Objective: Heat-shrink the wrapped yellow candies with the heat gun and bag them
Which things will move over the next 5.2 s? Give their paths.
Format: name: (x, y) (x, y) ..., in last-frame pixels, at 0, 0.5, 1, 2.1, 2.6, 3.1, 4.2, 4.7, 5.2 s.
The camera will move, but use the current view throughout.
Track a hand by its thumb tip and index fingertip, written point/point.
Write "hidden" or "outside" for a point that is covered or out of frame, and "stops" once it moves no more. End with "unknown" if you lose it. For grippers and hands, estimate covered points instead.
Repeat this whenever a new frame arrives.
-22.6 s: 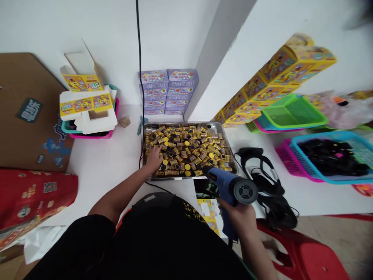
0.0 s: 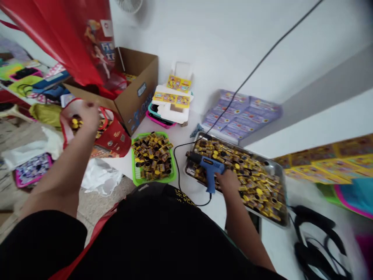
blue heat gun: (210, 167) (216, 171) (235, 177) (223, 194) (202, 185) (183, 176) (189, 184) (174, 187) (169, 161)
green plastic basket: (153, 159) (153, 159) (153, 159) (153, 159) (153, 159) (153, 159) (153, 159) (148, 174) (147, 176)
batch of wrapped yellow candies: (153, 156) (155, 159) (153, 158) (154, 160) (153, 160) (154, 167) (153, 168) (154, 169) (153, 174)
right hand: (244, 177)/(248, 179) (233, 182)/(238, 184) (240, 189)/(245, 187) (231, 202)/(235, 199) unknown

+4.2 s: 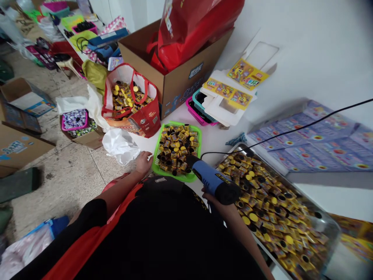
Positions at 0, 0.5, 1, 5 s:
blue heat gun: (211, 180) (194, 176) (198, 149) (212, 167)
green plastic basket: (177, 151) (176, 154) (175, 156) (183, 145)
batch of wrapped yellow candies: (177, 149) (177, 149) (175, 153) (179, 141)
left hand: (177, 160)/(178, 159) (179, 166)/(181, 169) (180, 168)/(179, 173) (180, 141)/(180, 143)
right hand: (231, 199)/(231, 196) (226, 197)/(222, 191) (221, 164)/(221, 163) (230, 187)/(231, 186)

